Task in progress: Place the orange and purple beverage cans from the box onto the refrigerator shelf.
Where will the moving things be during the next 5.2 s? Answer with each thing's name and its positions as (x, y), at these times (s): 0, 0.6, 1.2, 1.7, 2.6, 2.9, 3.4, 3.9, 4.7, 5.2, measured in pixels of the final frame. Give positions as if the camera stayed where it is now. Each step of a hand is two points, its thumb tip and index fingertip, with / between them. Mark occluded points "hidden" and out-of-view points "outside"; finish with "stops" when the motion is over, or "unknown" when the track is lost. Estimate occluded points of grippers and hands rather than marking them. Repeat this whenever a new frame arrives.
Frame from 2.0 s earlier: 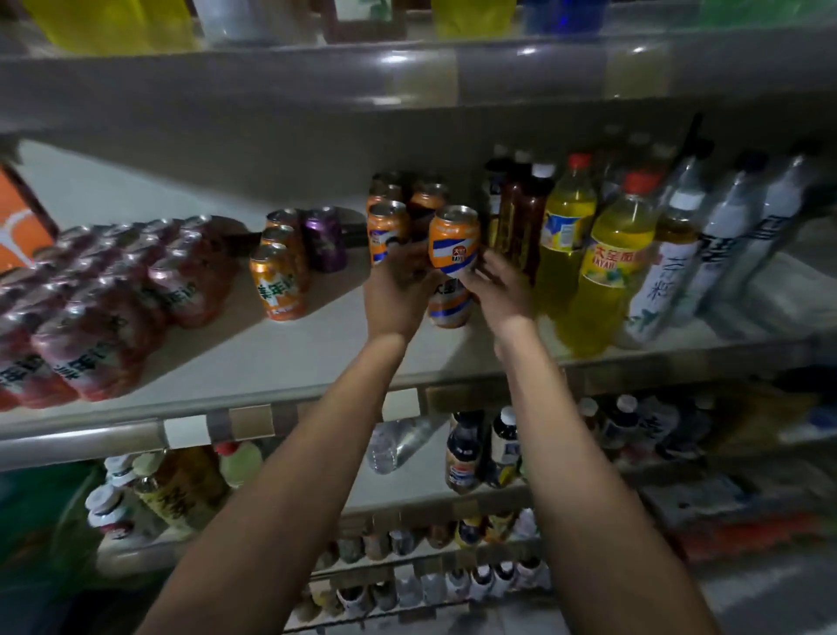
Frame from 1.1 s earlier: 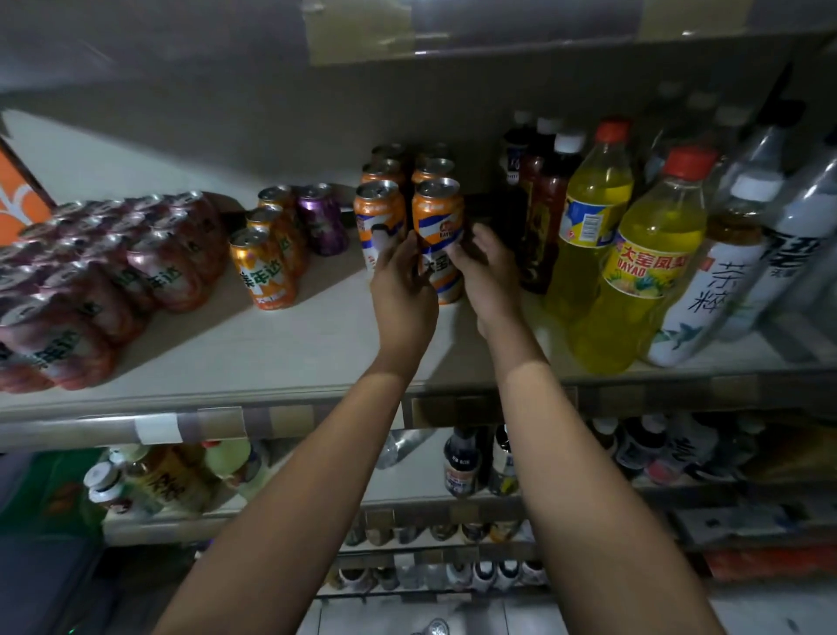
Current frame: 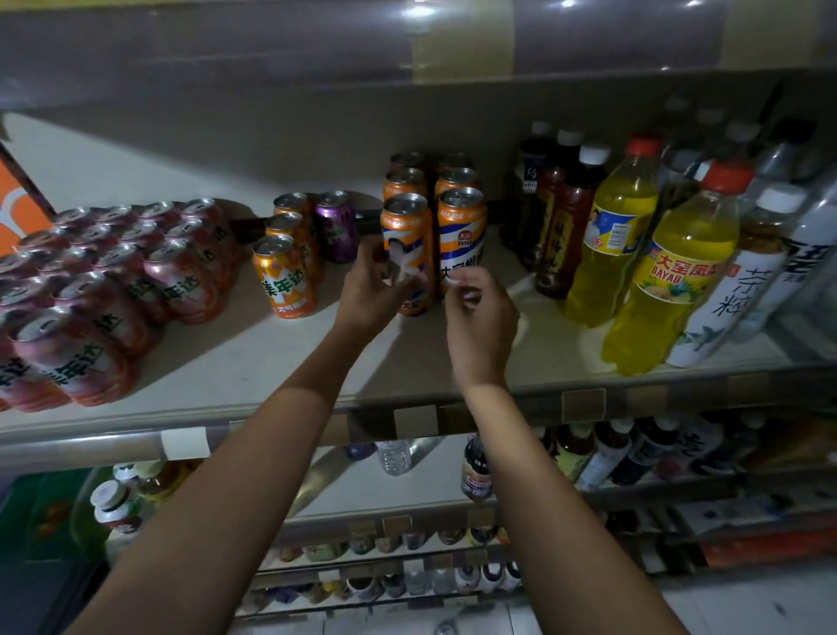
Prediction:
tall orange can with blue and white stripes: (408, 251) (400, 253) (396, 245) (387, 236) stops
tall orange can with blue and white stripes: hidden hidden hidden hidden outside outside outside outside outside (458, 316)
left hand: (423, 277)/(392, 249) (403, 280)/(387, 248) (390, 284)/(388, 256) (390, 299)/(384, 275) outside outside outside outside outside (420, 352)/(429, 323)
right hand: (452, 289)/(458, 273) (403, 293)/(423, 274) (395, 288)/(420, 275) (430, 308)/(447, 283) outside outside outside outside outside (472, 335)/(498, 309)

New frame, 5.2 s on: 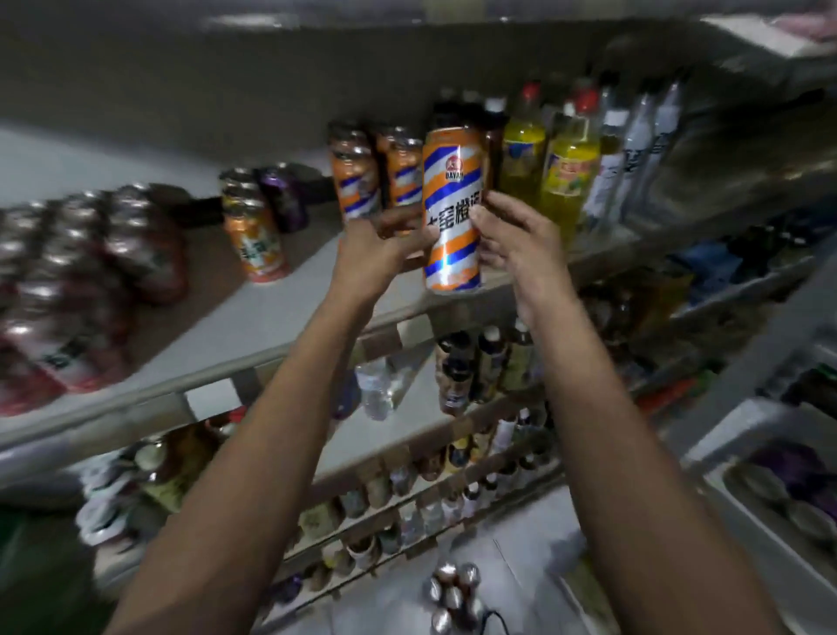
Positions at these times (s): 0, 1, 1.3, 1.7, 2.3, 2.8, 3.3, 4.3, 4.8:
tall orange can with blue and white stripes: (452, 209) (375, 216) (375, 215) (380, 212) (382, 212) (391, 215) hidden hidden hidden
left hand: (434, 238)/(432, 219) (374, 246)/(352, 218) (378, 242)/(362, 208) (384, 237)/(376, 213) (390, 242)/(368, 213) (492, 281)/(491, 252) (776, 484)/(797, 456) outside outside
right hand: (472, 213)/(479, 198) (391, 227)/(397, 204) (396, 224)/(406, 196) (390, 228)/(397, 200) (395, 232)/(401, 213) (548, 303)/(557, 282) (825, 505)/outside outside outside

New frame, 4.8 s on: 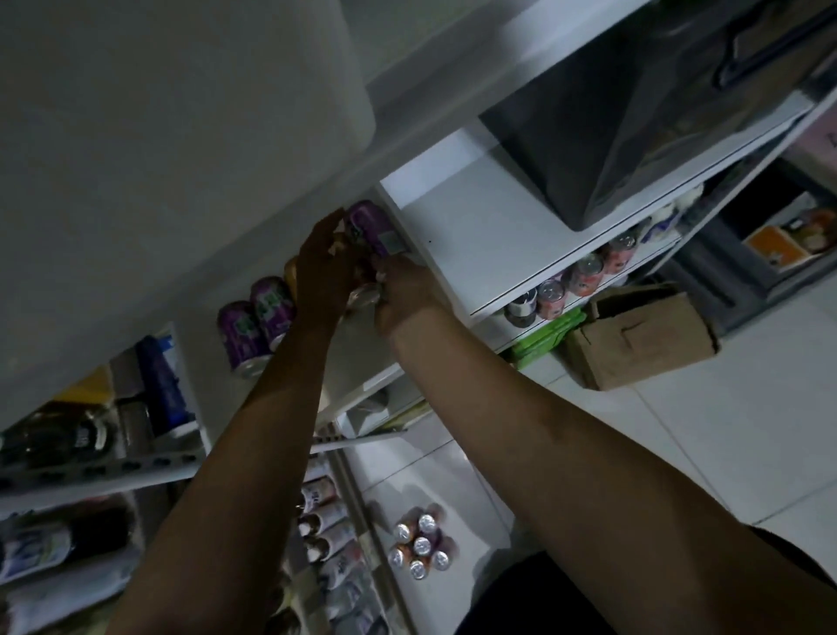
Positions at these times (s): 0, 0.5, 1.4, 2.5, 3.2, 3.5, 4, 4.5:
purple soda can: (377, 234) (376, 240) (362, 234) (366, 253) (295, 337) (239, 378) (195, 425) outside
left hand: (350, 250)/(339, 219) (321, 266)/(321, 244) (312, 310)/(300, 282) (320, 306)/(291, 278) (280, 344)/(254, 322) (237, 379)/(203, 369) (177, 458)/(148, 439) outside
right hand: (375, 265)/(367, 259) (350, 289)/(383, 257) (346, 303)/(326, 251) (385, 283)/(315, 232) (318, 366)/(206, 324) (285, 431)/(156, 365) (225, 439)/(195, 403) outside

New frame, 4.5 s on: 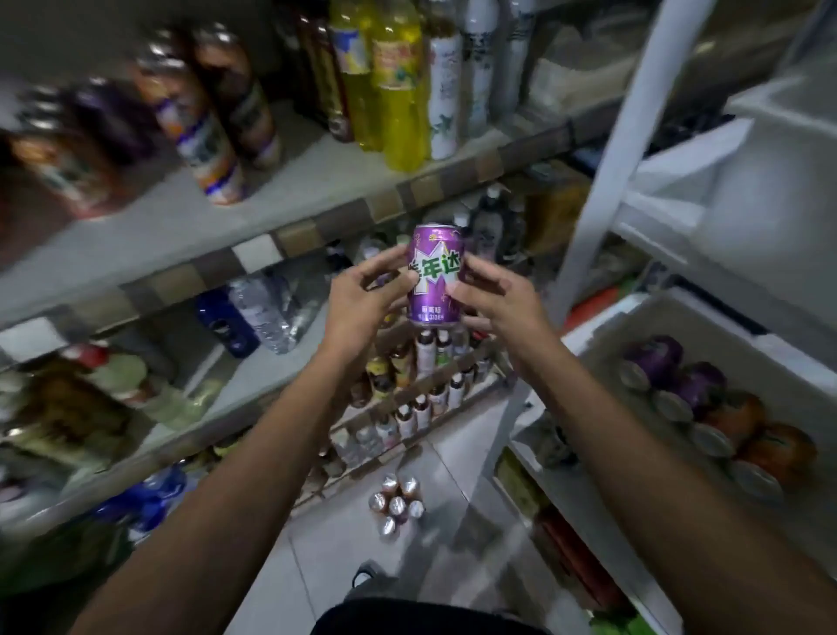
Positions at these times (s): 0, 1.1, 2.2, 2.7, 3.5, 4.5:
purple soda can: (435, 274) (101, 158) (98, 122) (56, 111) hidden hidden
left hand: (416, 280)/(410, 252) (79, 168)/(71, 156) (62, 91)/(78, 92) (30, 121)/(41, 81) (488, 224)/(506, 185) (709, 387)/(730, 374)
right hand: (452, 292)/(456, 257) (93, 161)/(119, 144) (101, 134)/(119, 116) (99, 133)/(92, 78) (567, 245)/(589, 215) (793, 448)/(815, 441)

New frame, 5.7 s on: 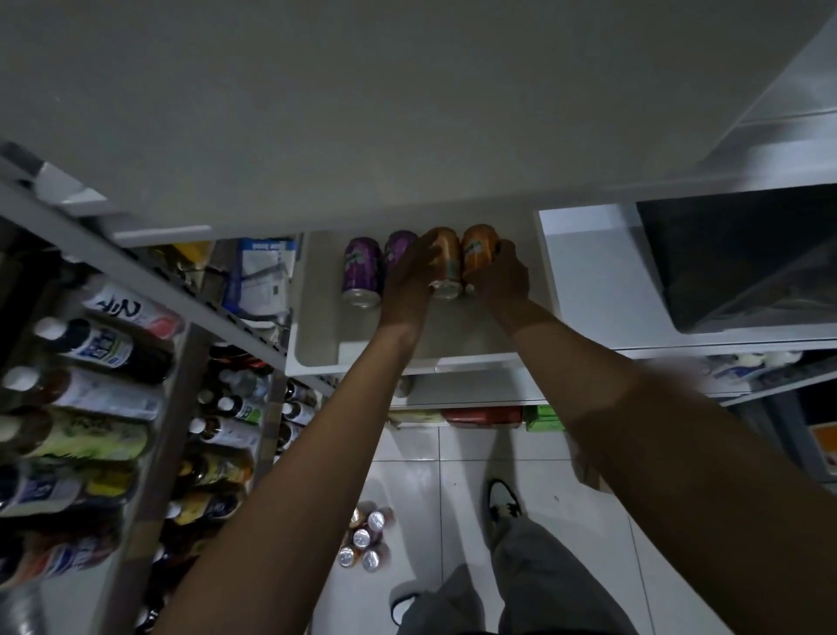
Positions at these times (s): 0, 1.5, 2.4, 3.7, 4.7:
short orange soda can: (480, 258) (399, 344) (298, 350) hidden outside
left hand: (438, 267)/(435, 239) (381, 351)/(367, 312) (271, 350)/(277, 335) unknown
right hand: (466, 271)/(498, 246) (430, 363)/(432, 323) (317, 364)/(335, 311) unknown

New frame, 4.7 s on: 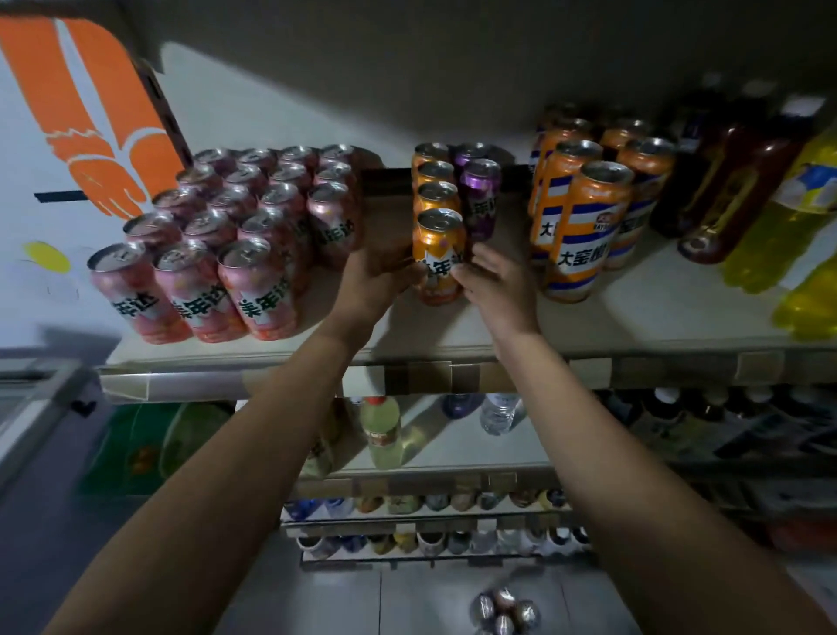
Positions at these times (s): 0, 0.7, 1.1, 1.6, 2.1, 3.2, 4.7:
left hand: (422, 275)/(422, 254) (427, 270)/(427, 246) (443, 258)/(442, 229) (828, 381)/outside outside outside outside
right hand: (449, 269)/(469, 248) (454, 266)/(475, 242) (508, 272)/(523, 235) outside outside outside unknown

